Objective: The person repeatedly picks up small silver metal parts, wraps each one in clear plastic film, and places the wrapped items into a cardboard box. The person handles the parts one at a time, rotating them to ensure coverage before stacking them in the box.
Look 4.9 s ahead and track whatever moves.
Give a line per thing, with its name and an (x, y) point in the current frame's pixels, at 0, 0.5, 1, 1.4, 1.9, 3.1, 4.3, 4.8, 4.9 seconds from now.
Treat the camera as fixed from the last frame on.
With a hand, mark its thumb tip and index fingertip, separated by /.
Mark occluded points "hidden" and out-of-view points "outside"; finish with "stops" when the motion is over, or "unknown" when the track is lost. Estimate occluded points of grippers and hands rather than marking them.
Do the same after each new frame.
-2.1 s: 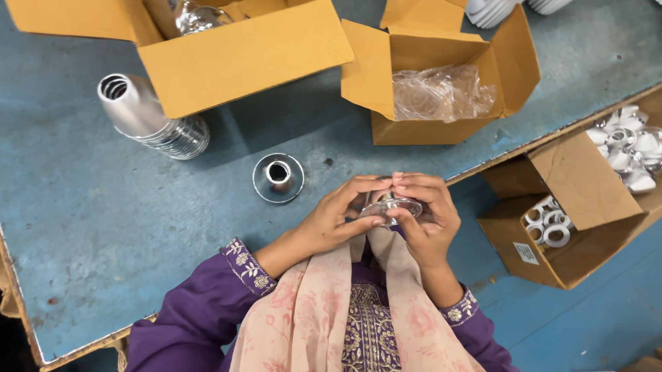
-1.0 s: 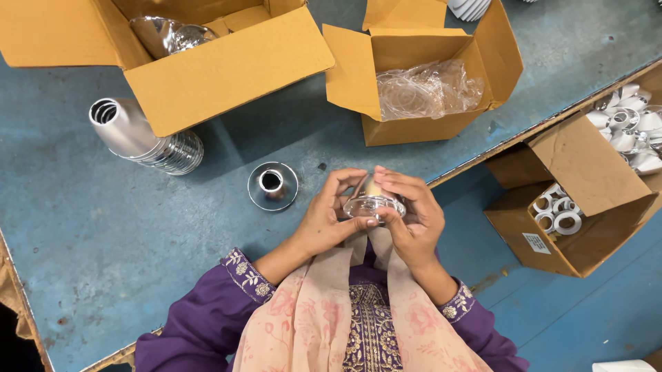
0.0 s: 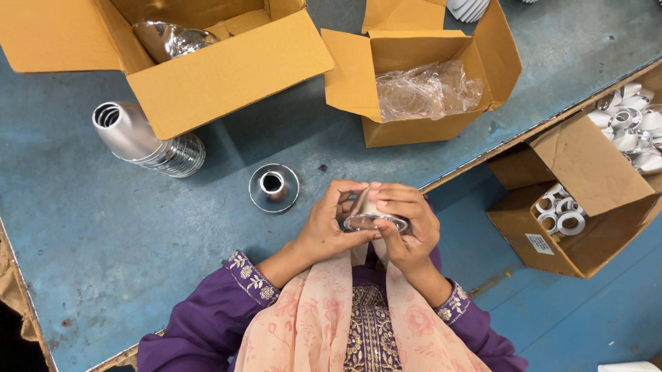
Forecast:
silver reflector cone with clear lens: (373, 211) (373, 213) (280, 159) (74, 20) (134, 61) stops
silver reflector cone: (273, 186) (273, 186) (273, 186) (273, 186) (262, 180) (291, 161) (345, 199) stops
left hand: (377, 233)/(363, 185) (376, 233)/(374, 190) (288, 173)/(264, 127) (185, 69)/(148, 26) (265, 211)/(262, 155) (256, 163)/(294, 128) (332, 224)/(349, 173) (341, 219)/(348, 166) (345, 216)/(353, 169)
right hand: (377, 218)/(384, 204) (384, 224)/(385, 208) (414, 220)/(411, 182) (406, 218)/(400, 199) (391, 194)/(392, 184) (363, 125)/(367, 97) (382, 216)/(376, 163) (352, 223)/(381, 169) (348, 225)/(376, 173)

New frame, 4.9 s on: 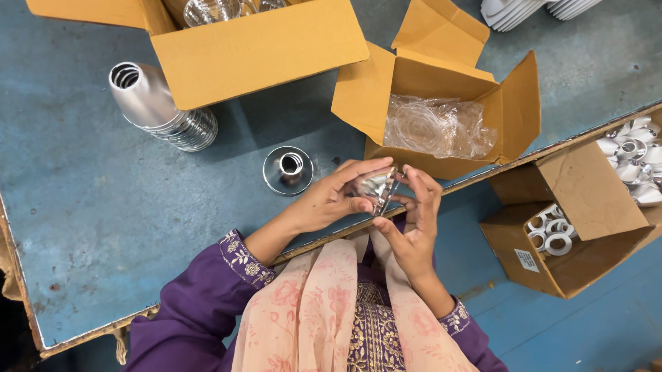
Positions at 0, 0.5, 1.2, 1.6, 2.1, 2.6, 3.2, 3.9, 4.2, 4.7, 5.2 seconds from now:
silver reflector cone: (374, 187) (377, 194) (376, 194) (374, 193) (376, 193) (377, 193) (378, 194) (377, 196) (377, 195) (378, 195) (392, 193)
left hand: (373, 209)/(387, 162) (377, 218)/(394, 172) (377, 218)/(394, 174) (377, 217)/(393, 171) (378, 218)/(393, 172) (377, 217)/(394, 172) (378, 218)/(397, 175) (377, 219)/(395, 175) (376, 219)/(394, 174) (377, 219)/(394, 175) (379, 213)/(385, 168)

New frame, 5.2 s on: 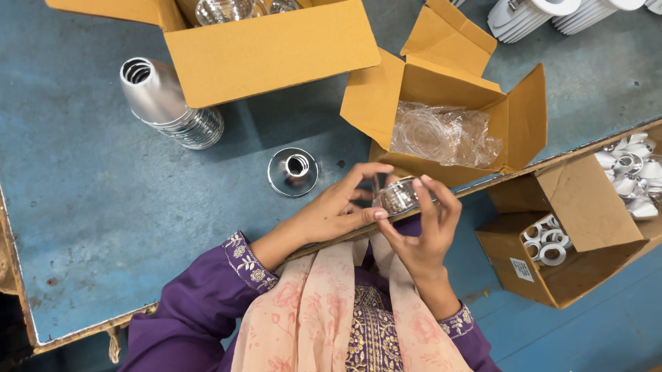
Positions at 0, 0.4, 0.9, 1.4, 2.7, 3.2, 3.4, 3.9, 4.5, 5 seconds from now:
silver reflector cone: (397, 194) (390, 196) (388, 209) (378, 190) (369, 206) (379, 188) (289, 68) outside outside outside
silver reflector cone: (294, 170) (294, 170) (294, 170) (294, 170) (294, 170) (294, 170) (294, 170) (294, 170) (298, 144) (344, 158)
clear plastic lens: (400, 200) (392, 205) (393, 218) (384, 198) (377, 218) (384, 206) (311, 65) hidden hidden hidden
left hand: (382, 214)/(389, 169) (381, 214)/(391, 170) (379, 227)/(390, 189) (378, 212)/(373, 169) (381, 226)/(379, 179) (382, 213)/(378, 164) (287, 103)/(249, 41) (247, 63)/(225, 8) (311, 180)/(296, 112) (310, 134)/(359, 138)
right hand: (378, 211)/(413, 183) (376, 221)/(421, 185) (390, 220)/(404, 200) (390, 212)/(416, 174) (384, 223)/(393, 213) (411, 249)/(442, 199) (446, 217)/(457, 192) (409, 224)/(411, 209) (457, 150)/(459, 136) (403, 147)/(393, 98)

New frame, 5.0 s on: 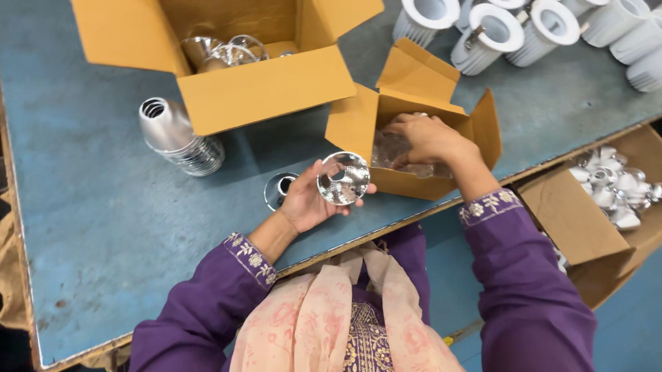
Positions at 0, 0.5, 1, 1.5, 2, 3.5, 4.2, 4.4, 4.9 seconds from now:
silver reflector cone: (343, 178) (341, 173) (343, 175) (346, 176) (344, 176) (370, 200) (370, 208) stops
clear plastic lens: hidden hidden hidden hidden (419, 125) (378, 201) (382, 208) stops
left hand: (314, 158)/(355, 162) (315, 158)/(354, 158) (319, 160)/(355, 161) (324, 161)/(356, 162) (323, 163)/(354, 155) (354, 198)/(378, 173) (365, 196)/(384, 183) (366, 199)/(384, 183) (373, 207)/(388, 184)
right hand: (396, 171)/(384, 132) (411, 173)/(388, 141) (407, 175)/(410, 129) (397, 170)/(397, 126) (401, 148)/(423, 95) (365, 231)/(388, 187) (370, 237)/(391, 198) (366, 238)/(386, 203) (364, 236)/(388, 195)

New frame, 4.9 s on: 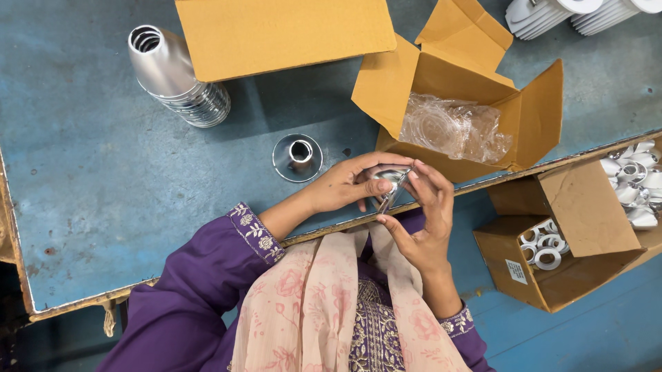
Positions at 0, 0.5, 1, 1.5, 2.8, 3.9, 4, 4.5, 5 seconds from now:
silver reflector cone: (386, 184) (385, 183) (386, 183) (386, 184) (397, 185) (391, 185) (390, 187) (387, 192) (416, 200)
clear plastic lens: (395, 189) (395, 189) (396, 188) (395, 189) (397, 188) (391, 194) (389, 197) (387, 204) (415, 203)
left hand: (389, 186)/(407, 159) (389, 186)/(406, 159) (387, 184)/(406, 158) (388, 184)/(406, 159) (385, 193)/(394, 159) (391, 209)/(390, 172) (392, 213)/(387, 175) (392, 216)/(383, 180) (392, 206)/(396, 167)
right hand: (374, 215)/(409, 174) (374, 214)/(410, 174) (375, 214)/(410, 176) (373, 215)/(408, 176) (400, 204)/(426, 164) (404, 192)/(409, 173) (401, 194)/(404, 179) (404, 201)/(401, 183) (419, 193)/(423, 176)

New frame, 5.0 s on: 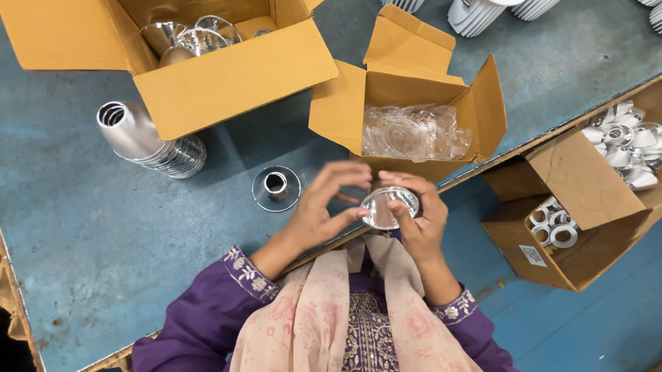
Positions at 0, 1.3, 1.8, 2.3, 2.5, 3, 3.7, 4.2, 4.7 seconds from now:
silver reflector cone: (389, 206) (352, 221) (348, 212) (383, 197) (384, 197) (386, 196) (383, 197) (385, 209) (383, 212)
clear plastic lens: (389, 209) (353, 223) (348, 213) (369, 199) (371, 201) (371, 197) (369, 198) (385, 210) (381, 215)
left hand: (369, 215)/(365, 177) (354, 208)/(354, 199) (353, 192)/(360, 185) (375, 219)/(375, 171) (373, 219)/(375, 172) (374, 219)/(372, 167) (374, 219)/(373, 168) (385, 237)/(381, 180) (378, 228)/(386, 187)
right hand: (389, 199)/(394, 181) (364, 209)/(363, 201) (386, 202)/(355, 180) (383, 216)/(395, 180) (386, 217)/(396, 181) (384, 215)/(399, 180) (381, 216)/(396, 179) (390, 212)/(395, 181) (392, 228)/(402, 198)

